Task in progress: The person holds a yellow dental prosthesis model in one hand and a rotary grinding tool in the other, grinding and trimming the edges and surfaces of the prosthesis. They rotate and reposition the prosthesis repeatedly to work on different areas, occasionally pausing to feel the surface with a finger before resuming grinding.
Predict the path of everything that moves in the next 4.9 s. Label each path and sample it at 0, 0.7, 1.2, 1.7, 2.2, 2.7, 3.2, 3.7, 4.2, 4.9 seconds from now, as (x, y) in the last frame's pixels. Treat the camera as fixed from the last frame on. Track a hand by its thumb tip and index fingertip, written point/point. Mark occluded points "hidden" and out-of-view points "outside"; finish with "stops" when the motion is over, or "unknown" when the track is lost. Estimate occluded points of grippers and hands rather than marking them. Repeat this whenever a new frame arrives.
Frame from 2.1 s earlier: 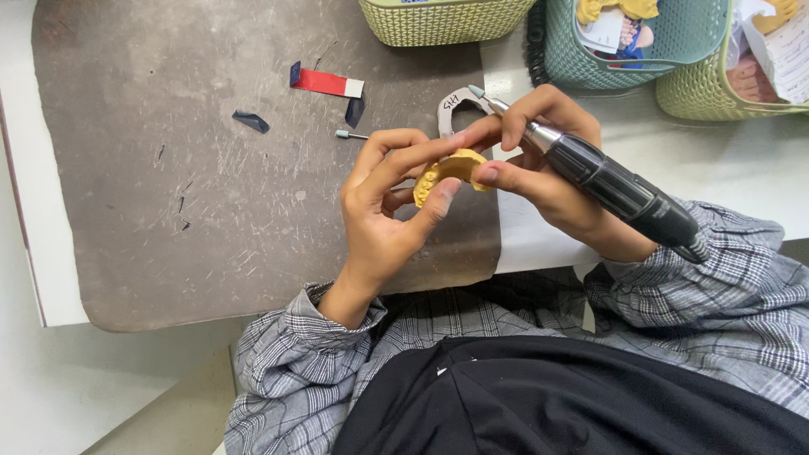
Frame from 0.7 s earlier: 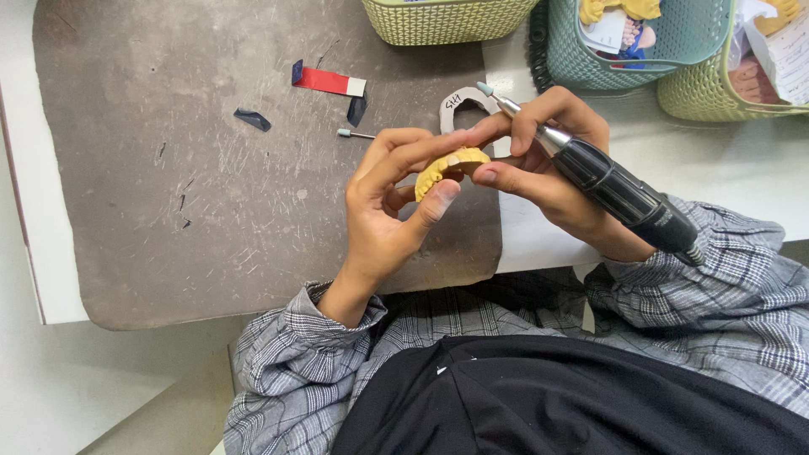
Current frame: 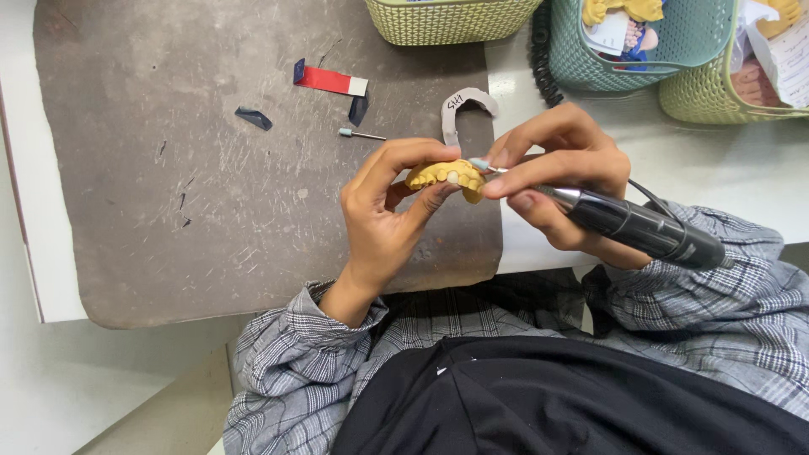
yellow dental arch model: (446, 173) (446, 177) (445, 175) (441, 160) (439, 175) (435, 150) (437, 153) stops
black rotary grinding handpiece: (613, 217) (627, 197) (622, 195) (621, 195) (582, 207) (599, 205) (583, 228) (569, 240) (561, 242) (552, 246)
small white tooth crown: (453, 177) hidden hidden (446, 164) (443, 164) (440, 164) (437, 164) hidden hidden hidden
left hand: (454, 184)/(446, 149) (454, 185)/(449, 152) (455, 183)/(447, 152) (450, 170)/(434, 142) (463, 195)/(456, 138) (440, 172)/(443, 103) (441, 164)/(436, 109) (444, 168)/(447, 123) stops
right hand: (508, 196)/(499, 186) (504, 193)/(523, 178) (501, 193)/(521, 178) (516, 175)/(535, 151) (482, 182)/(493, 160) (495, 174)/(508, 156) (482, 192)/(500, 172) (467, 199)/(483, 185) (467, 207)/(474, 189) (469, 213)/(467, 193)

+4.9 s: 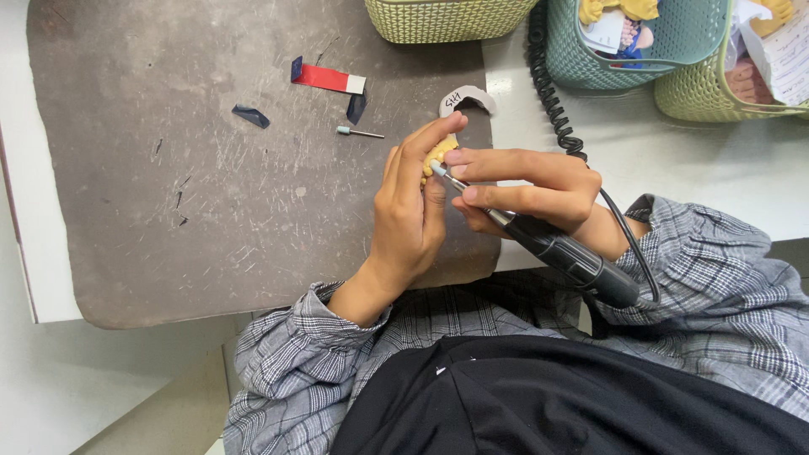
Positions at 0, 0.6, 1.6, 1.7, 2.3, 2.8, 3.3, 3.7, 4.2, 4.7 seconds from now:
black rotary grinding handpiece: (549, 244) (547, 246) (543, 245) (542, 247) (547, 244) (545, 244) (544, 244) (560, 237) (576, 196) (571, 202)
left hand: (440, 166)/(446, 128) (437, 169)/(446, 128) (438, 164)/(446, 121) (437, 165)/(445, 122) (435, 168)/(445, 121) (439, 165)/(446, 118) (439, 164)/(445, 120) (439, 166)/(444, 122) (436, 168)/(415, 152) (445, 190)/(423, 164)
right hand: (466, 212)/(464, 192) (466, 211)/(466, 191) (459, 206)/(458, 186) (460, 211)/(457, 189) (461, 203)/(463, 185) (456, 206)/(458, 186) (457, 207)/(458, 187) (464, 201)/(485, 178) (508, 146)/(513, 136) (471, 168)/(505, 149)

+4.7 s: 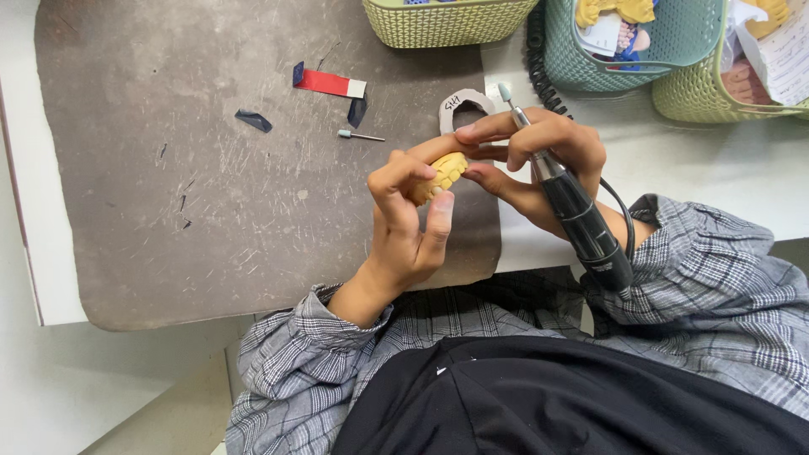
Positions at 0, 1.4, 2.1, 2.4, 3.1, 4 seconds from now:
black rotary grinding handpiece: (571, 203) (578, 206) (569, 218) (574, 218) (581, 205) (631, 195)
left hand: (446, 192)/(424, 167) (459, 191)/(412, 147) (463, 187)/(427, 153) (465, 186)/(440, 155) (464, 195)/(446, 163) (462, 192)/(446, 161)
right hand: (472, 170)/(506, 151) (474, 187)/(511, 165) (465, 184)/(508, 173) (470, 181)/(513, 170) (505, 194)/(510, 160) (514, 171)/(536, 150)

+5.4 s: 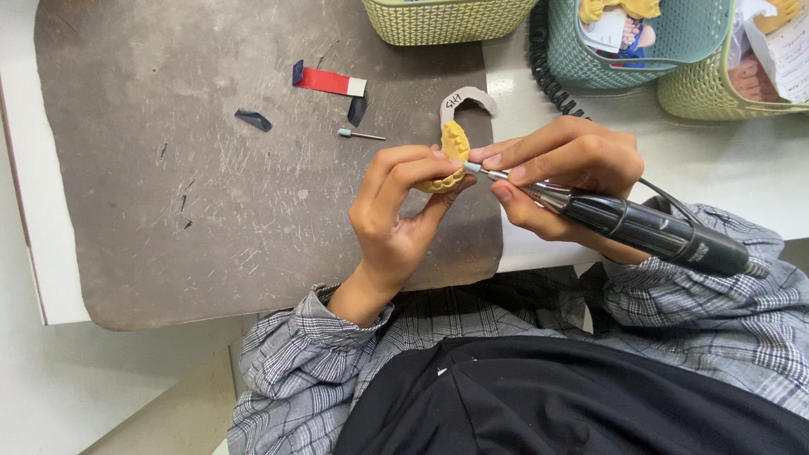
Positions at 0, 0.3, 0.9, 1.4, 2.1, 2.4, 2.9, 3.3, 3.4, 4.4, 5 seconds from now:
yellow dental arch model: (453, 162) (453, 162) (453, 162) (453, 159) (460, 168) (458, 177) (455, 176) (464, 177) (462, 179) (444, 178) (460, 170)
black rotary grinding handpiece: (619, 221) (619, 219) (625, 212) (626, 212) (609, 231) (603, 242) (595, 241) (612, 224) (612, 225) (604, 202) (604, 191)
left hand: (466, 183)/(448, 161) (468, 186)/(447, 162) (468, 182)/(445, 161) (463, 183)/(447, 159) (474, 191)/(446, 171) (476, 191)/(444, 168) (471, 187)/(444, 167) (474, 200)/(439, 176) (474, 200)/(434, 174) (456, 201)/(442, 209) (476, 206)/(449, 205)
right hand: (495, 185)/(520, 166) (494, 182)/(516, 165) (498, 172)/(525, 155) (494, 175)/(520, 159) (499, 196)/(526, 178) (490, 191)/(514, 178) (485, 195)/(504, 183) (514, 186)/(549, 156) (512, 190)/(546, 162) (486, 200)/(511, 173) (486, 189)/(527, 139)

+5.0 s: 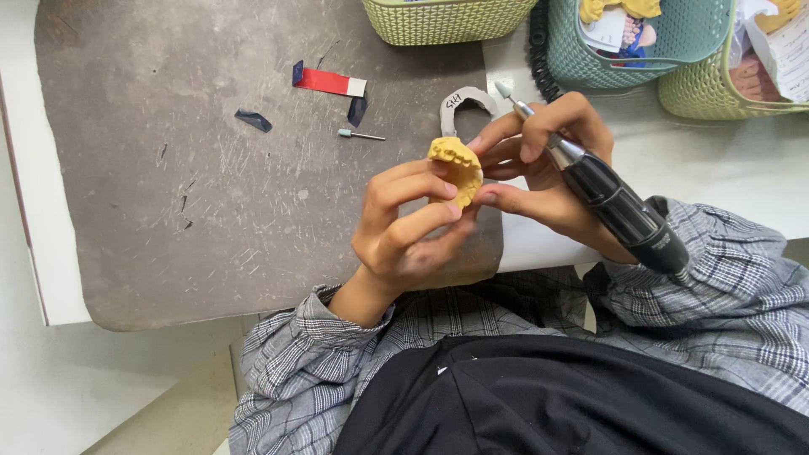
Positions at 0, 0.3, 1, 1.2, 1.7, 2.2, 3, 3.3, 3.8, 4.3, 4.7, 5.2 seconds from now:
yellow dental arch model: (460, 169) (457, 166) (460, 182) (460, 187) (463, 193) (460, 181) (455, 153) (449, 170) (453, 176) (461, 166) stops
black rotary grinding handpiece: (604, 191) (611, 185) (601, 193) (603, 192) (607, 197) (600, 193) (570, 175) (566, 176) (521, 199) (614, 214) (597, 218) (618, 203)
small white tooth crown: hidden (474, 159) (452, 184) (456, 192) (463, 200) (450, 182) (444, 147) (438, 148) (434, 160) (449, 166) (455, 174) (462, 184)
left hand: (476, 206)/(449, 205) (460, 189)/(399, 177) (455, 193)/(429, 176) (458, 199)/(430, 180) (467, 205)/(437, 182) (454, 187)/(438, 172) (443, 151)/(435, 146) (434, 155)/(428, 147) (429, 161)/(419, 159) (444, 170)/(442, 157) (450, 175)/(452, 159) (455, 188)/(459, 172)
right hand: (486, 188)/(527, 138) (501, 167)/(538, 129) (484, 188)/(523, 148) (488, 195)/(528, 152) (491, 196)/(533, 159) (484, 193)/(525, 154) (466, 154)/(505, 121) (459, 159)/(494, 132) (450, 154)/(480, 137) (518, 192)/(496, 200) (500, 195)/(482, 189) (521, 187)/(527, 159)

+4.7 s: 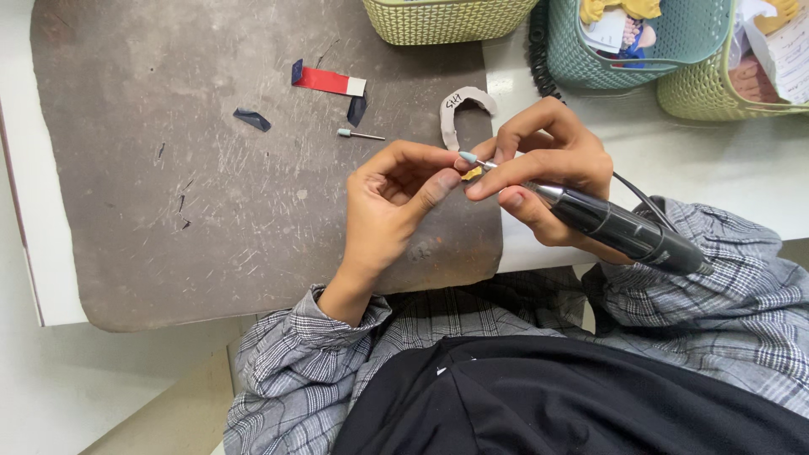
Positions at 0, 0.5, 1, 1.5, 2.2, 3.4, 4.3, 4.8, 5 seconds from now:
black rotary grinding handpiece: (597, 219) (617, 204) (607, 213) (591, 234) (580, 227) (581, 225) (570, 235) (623, 184) (633, 168)
small white tooth crown: (454, 174) (461, 185) (457, 178) (453, 162) (451, 161) (449, 160) (448, 157) (453, 169) (456, 181)
left hand: (450, 175)/(451, 159) (455, 188)/(459, 172) (448, 179)/(455, 167) (445, 167)/(457, 157) (444, 166)/(458, 156) (443, 163)/(455, 154) (441, 162)/(455, 153) (443, 171)/(455, 169) (446, 180)/(457, 178)
right hand: (500, 195)/(482, 189) (521, 187)/(527, 160) (507, 194)/(524, 167) (491, 190)/(516, 170) (478, 191)/(498, 171) (479, 191)/(497, 168) (469, 189)/(485, 174) (505, 175)/(522, 161) (511, 176)/(525, 165)

